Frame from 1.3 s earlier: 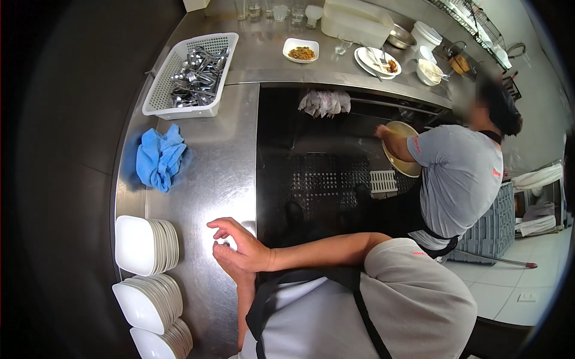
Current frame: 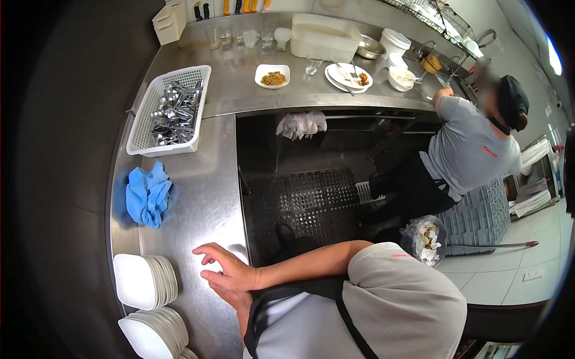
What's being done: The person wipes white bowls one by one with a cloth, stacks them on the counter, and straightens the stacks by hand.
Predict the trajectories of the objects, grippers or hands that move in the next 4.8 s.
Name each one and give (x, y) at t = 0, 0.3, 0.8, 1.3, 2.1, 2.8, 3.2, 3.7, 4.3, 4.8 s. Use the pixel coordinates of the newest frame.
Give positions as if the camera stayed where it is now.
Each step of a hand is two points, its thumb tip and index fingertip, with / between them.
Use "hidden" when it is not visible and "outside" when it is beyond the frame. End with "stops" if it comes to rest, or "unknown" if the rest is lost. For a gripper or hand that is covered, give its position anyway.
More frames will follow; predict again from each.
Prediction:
right hand: (204, 274)/(195, 252) (208, 271)/(199, 249) (210, 269)/(200, 247) (211, 268)/(202, 247) (217, 265)/(208, 245) (224, 256)/(217, 234) (222, 255)/(215, 235) stops

